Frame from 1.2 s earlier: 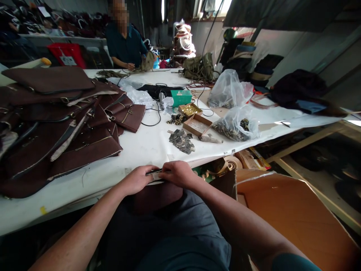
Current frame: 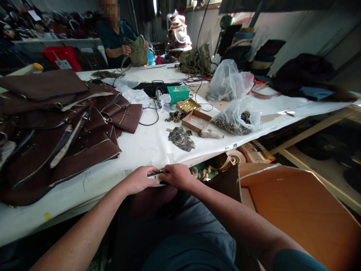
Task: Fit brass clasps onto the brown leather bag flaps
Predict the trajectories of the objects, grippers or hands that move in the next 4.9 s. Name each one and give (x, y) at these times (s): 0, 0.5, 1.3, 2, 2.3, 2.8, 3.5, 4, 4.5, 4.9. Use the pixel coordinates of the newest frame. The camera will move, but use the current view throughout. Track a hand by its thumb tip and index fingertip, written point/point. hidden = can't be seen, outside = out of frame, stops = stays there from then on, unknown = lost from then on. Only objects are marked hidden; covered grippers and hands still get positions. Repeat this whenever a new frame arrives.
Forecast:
brown leather bag piece: (153, 199) (154, 201) (151, 208) (163, 213) (166, 215) (169, 209) (183, 203) hidden hidden hidden
brown leather bag piece: (87, 157) (87, 157) (87, 157) (87, 157) (87, 157) (87, 157) (87, 157) (87, 157) (92, 151) (137, 167)
strip of tape: hidden hidden hidden hidden (193, 207) (205, 179) (204, 170) hidden hidden hidden
left hand: (159, 181)/(161, 174) (162, 180)/(159, 177) (159, 185)/(157, 182) (168, 194)/(168, 196) (160, 191)/(160, 192) (162, 194)/(162, 193) (174, 183)/(171, 188) (165, 164)/(168, 159) (91, 161)/(96, 152) (138, 178)/(147, 169)
right hand: (161, 176)/(165, 175) (162, 179)/(164, 178) (160, 185)/(163, 185) (177, 198)/(181, 197) (197, 209)/(202, 210) (200, 169)/(203, 175) (212, 164)/(210, 164) unknown

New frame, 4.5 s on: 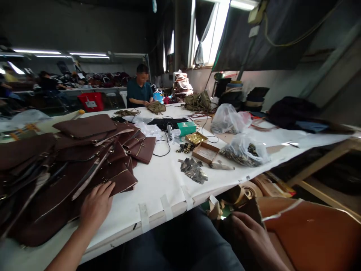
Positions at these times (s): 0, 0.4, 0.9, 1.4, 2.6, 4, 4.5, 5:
brown leather bag piece: (112, 183) (152, 202) (164, 199) (164, 192) (164, 192) (164, 192) (164, 192) (157, 199)
brass clasp: hidden hidden hidden (172, 166) (168, 219) (163, 207) (163, 195) (163, 184)
left hand: (112, 193)/(117, 184) (154, 214)/(163, 204) (170, 215)/(174, 202) (167, 197)/(164, 183) (164, 215)/(163, 207) (163, 200)/(158, 203) (155, 194)/(153, 186) (153, 187)/(151, 178)
right hand: (229, 212)/(226, 213) (200, 178)/(200, 179) (182, 152)/(179, 148) (172, 170)/(170, 165) (174, 204)/(173, 209) (171, 209)/(169, 202) (166, 198)/(168, 201) (164, 184)/(166, 187)

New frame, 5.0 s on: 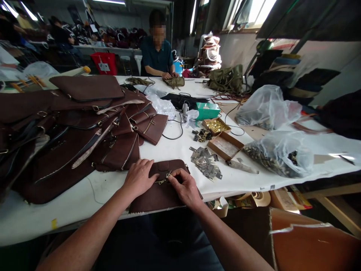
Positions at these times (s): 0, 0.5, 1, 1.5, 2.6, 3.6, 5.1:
brown leather bag piece: (159, 187) (160, 189) (162, 190) (162, 202) (175, 231) (173, 251) (174, 241)
brass clasp: (168, 175) (168, 175) (170, 176) (172, 181) (192, 210) (188, 209) (186, 214)
left hand: (157, 173)/(156, 163) (158, 172)/(157, 161) (162, 173)/(160, 163) (162, 183)/(164, 174) (183, 213)/(190, 194) (181, 222)/(187, 202) (175, 222)/(186, 207)
right hand: (170, 176)/(172, 179) (170, 176)/(172, 179) (171, 176)/(172, 179) (173, 182)/(174, 185) (195, 212)/(195, 214) (185, 216)/(191, 211) (178, 220)/(187, 217)

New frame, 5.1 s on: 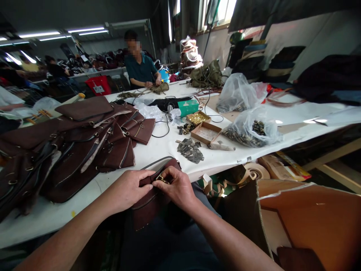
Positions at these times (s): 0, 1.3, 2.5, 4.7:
brown leather bag piece: (152, 196) (139, 186) stops
left hand: (152, 184)/(161, 175) (136, 188)/(141, 188) (158, 234)/(160, 201) (156, 211)/(161, 193)
right hand: (153, 182)/(163, 181) (153, 189)/(151, 184) (164, 190)/(162, 192) unknown

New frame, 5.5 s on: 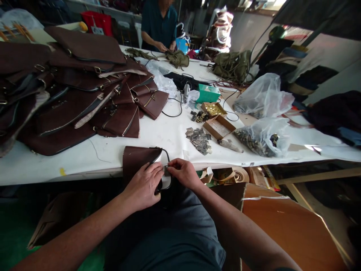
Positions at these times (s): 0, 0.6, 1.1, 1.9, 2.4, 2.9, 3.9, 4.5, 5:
brown leather bag piece: (142, 166) (143, 165) (144, 164) (143, 163) (141, 163) (141, 163) (146, 169) (182, 191) (178, 181)
hand tool with wrapped handle: (231, 146) (231, 146) (231, 146) (175, 155) (166, 151) (172, 155) (181, 203) (174, 167) (161, 161)
left hand: (159, 189)/(166, 173) (158, 188)/(169, 173) (160, 187)/(169, 173) (160, 187)/(168, 173) (160, 187)/(168, 171) (160, 187)/(166, 171) (169, 197)/(169, 185) (166, 187)/(164, 185) (170, 191)/(165, 180)
right hand: (168, 168)/(168, 166) (168, 168)/(168, 166) (208, 149)/(208, 145) (181, 131)/(181, 143) (157, 141)/(163, 153) (167, 145)/(171, 157) (169, 184)/(170, 183) (173, 175)/(172, 175) (159, 165)/(161, 162)

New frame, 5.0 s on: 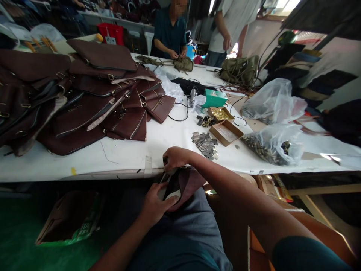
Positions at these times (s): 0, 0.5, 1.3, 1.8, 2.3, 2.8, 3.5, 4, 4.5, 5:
metal backing plate: hidden hidden hidden hidden hidden hidden (164, 176) (169, 167) (170, 168) (173, 166)
hand tool with wrapped handle: (167, 166) (183, 167) (175, 158) (173, 158) (174, 161) (176, 162) (236, 150) (246, 154) stops
left hand: (175, 196)/(170, 185) (177, 187)/(172, 181) (171, 176)/(171, 183) (172, 173)/(171, 182) (180, 178)/(176, 178) (179, 179)/(176, 179) (174, 185)/(167, 180) (178, 180)/(168, 176) (179, 182)/(169, 173) (180, 181)/(172, 173)
right hand: (165, 169)/(167, 166) (189, 160)/(190, 173) (177, 143)/(181, 155) (176, 141)/(180, 153) (171, 150)/(175, 162) (170, 153)/(176, 165) (223, 144)/(225, 147) (220, 179)/(219, 182) (222, 179)/(218, 183) (219, 180)/(218, 184)

